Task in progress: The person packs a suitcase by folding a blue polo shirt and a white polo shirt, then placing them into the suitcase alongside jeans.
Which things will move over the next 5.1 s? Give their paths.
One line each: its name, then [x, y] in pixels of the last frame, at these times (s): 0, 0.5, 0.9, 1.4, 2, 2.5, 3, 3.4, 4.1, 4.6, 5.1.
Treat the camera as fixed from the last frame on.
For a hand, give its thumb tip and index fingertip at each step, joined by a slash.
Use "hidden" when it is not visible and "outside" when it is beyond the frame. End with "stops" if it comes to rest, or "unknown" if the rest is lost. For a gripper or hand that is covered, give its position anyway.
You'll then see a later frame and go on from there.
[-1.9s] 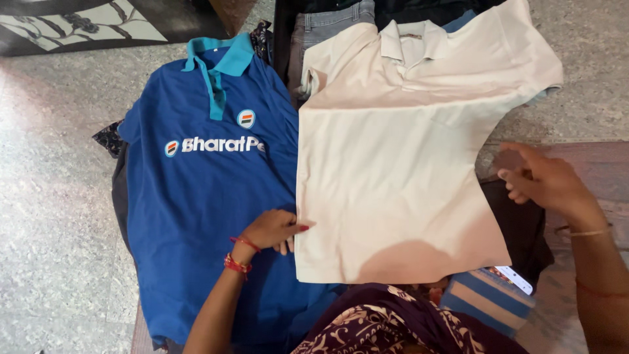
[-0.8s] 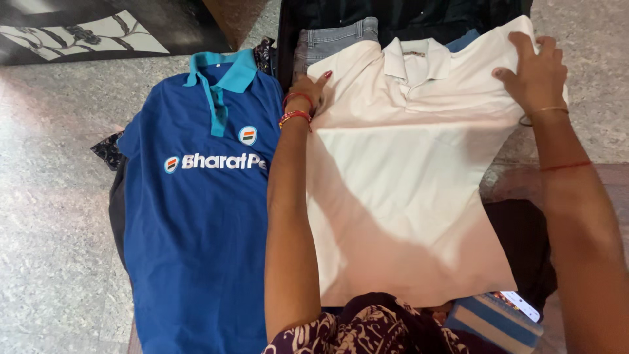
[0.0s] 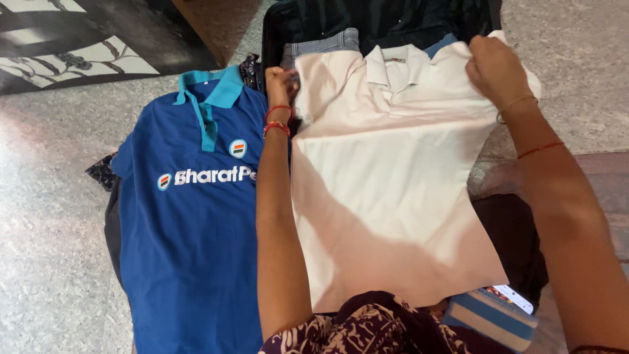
white polo shirt: [387, 171] [391, 172] [394, 176] [389, 176] [389, 157] [386, 215] [385, 226] [389, 238] [398, 226] [405, 188] [391, 193]
left hand: [290, 69]/[283, 68] [330, 103]/[306, 70] [329, 104]/[310, 82] [302, 68]/[297, 67] [234, 56]/[214, 43] [257, 178]/[256, 166] [320, 174]/[323, 166] [358, 235]/[363, 224] [386, 259]/[407, 236] [323, 104]/[338, 74] [317, 135]/[307, 134]
right hand: [474, 58]/[480, 56] [463, 84]/[460, 48] [467, 75]/[464, 54] [456, 86]/[456, 75] [524, 31]/[530, 4] [469, 133]/[468, 111] [471, 179]/[463, 167] [549, 236]/[512, 223] [556, 237]/[538, 223] [525, 104]/[529, 86] [476, 109]/[476, 101]

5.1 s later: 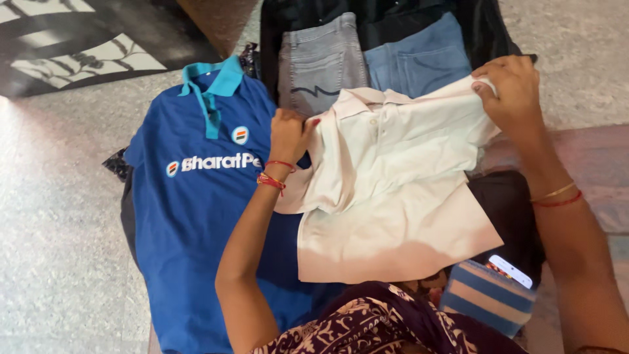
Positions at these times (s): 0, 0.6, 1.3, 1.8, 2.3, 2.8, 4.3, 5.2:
white polo shirt: [391, 177] [388, 182] [388, 174] [387, 172] [385, 168] [385, 174] [280, 203] [251, 161]
left hand: [318, 121]/[308, 121] [280, 93]/[282, 95] [285, 89]/[286, 93] [282, 90]/[284, 93] [279, 93]/[280, 95] [291, 105]/[289, 106] [12, 266]/outside [179, 158]/[159, 152]
right hand: [475, 89]/[475, 81] [436, 101]/[443, 96] [444, 74]/[445, 72] [448, 77]/[450, 67] [447, 77]/[449, 69] [447, 78]/[448, 72] [360, 109]/[356, 105] [323, 92]/[319, 83]

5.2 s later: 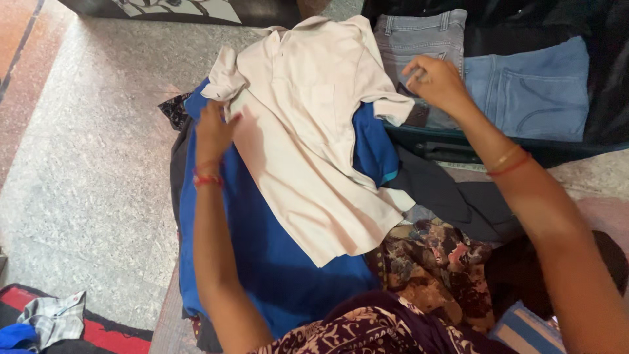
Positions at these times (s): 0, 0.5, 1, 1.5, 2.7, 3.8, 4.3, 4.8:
white polo shirt: [307, 138] [307, 135] [287, 143] [273, 177] [278, 186] [282, 180] [279, 177] [279, 172]
left hand: [239, 116]/[221, 105] [285, 193]/[268, 199] [192, 196]/[191, 198] [160, 248]/[163, 251] [126, 284]/[128, 282] [358, 204]/[363, 166] [366, 189]/[363, 145] [365, 192]/[369, 156]
right hand: [407, 84]/[406, 73] [378, 208]/[371, 180] [373, 221]/[365, 206] [337, 310]/[308, 296] [352, 333]/[353, 321] [377, 69]/[381, 69] [338, 60]/[335, 55] [340, 72]/[332, 54]

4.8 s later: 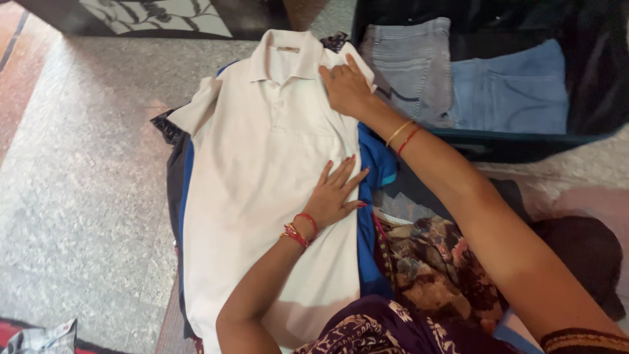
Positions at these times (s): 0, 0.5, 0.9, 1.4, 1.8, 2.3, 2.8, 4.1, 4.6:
left hand: [363, 205]/[365, 169] [347, 201]/[356, 189] [358, 284]/[376, 277] [380, 330]/[400, 327] outside [474, 107]/[474, 106] [450, 130]/[455, 107] [453, 124]/[449, 112] [451, 134]/[455, 121]
right hand: [331, 86]/[323, 69] [400, 133]/[392, 115] [506, 97]/[503, 99] [501, 103]/[497, 102] [497, 103]/[492, 102] [508, 98]/[503, 97] [518, 115]/[537, 93] [523, 110]/[552, 82] [530, 99]/[562, 74]

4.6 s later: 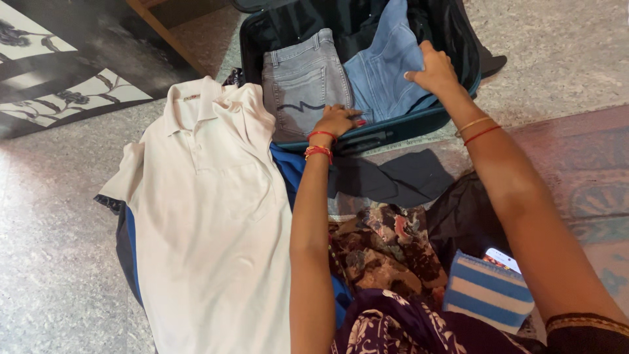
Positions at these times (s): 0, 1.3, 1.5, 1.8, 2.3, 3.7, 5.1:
light blue jeans: [391, 67] [392, 72] [393, 69] [402, 58] [405, 47] [359, 83] [280, 81]
left hand: [360, 124]/[360, 112] [360, 117]/[341, 69] [360, 114]/[341, 69] [358, 116]/[341, 71] [357, 114]/[345, 77] [319, 96]/[307, 70] [322, 99]/[311, 84]
right hand: [406, 77]/[421, 50] [413, 81]/[396, 72] [432, 46]/[422, 30] [452, 28]/[460, 18] [467, 20]/[476, 15] [378, 104]/[364, 73] [271, 145]/[245, 110]

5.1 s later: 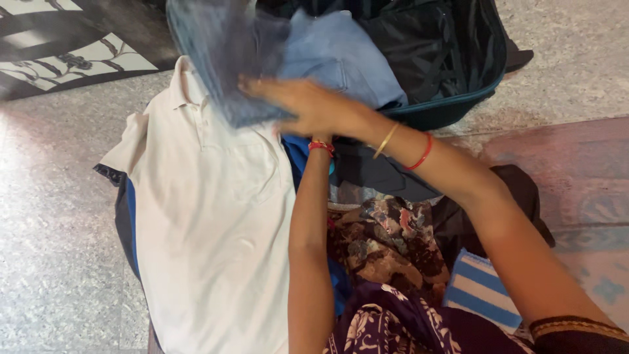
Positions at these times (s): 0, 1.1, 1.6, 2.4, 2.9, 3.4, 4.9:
light blue jeans: [300, 64] [302, 86] [323, 77] [362, 90] [369, 100] [365, 109] [357, 114]
left hand: [336, 87]/[326, 70] [333, 81]/[310, 67] [334, 80]/[312, 67] [324, 100]/[314, 91] [270, 104]/[264, 90] [258, 120]/[249, 103] [236, 171]/[207, 147]
right hand: [286, 129]/[263, 90] [392, 75]/[399, 63] [430, 11]/[420, 4] [473, 94]/[472, 76] [477, 107]/[469, 108] [426, 131]/[437, 115] [428, 125]/[405, 108]

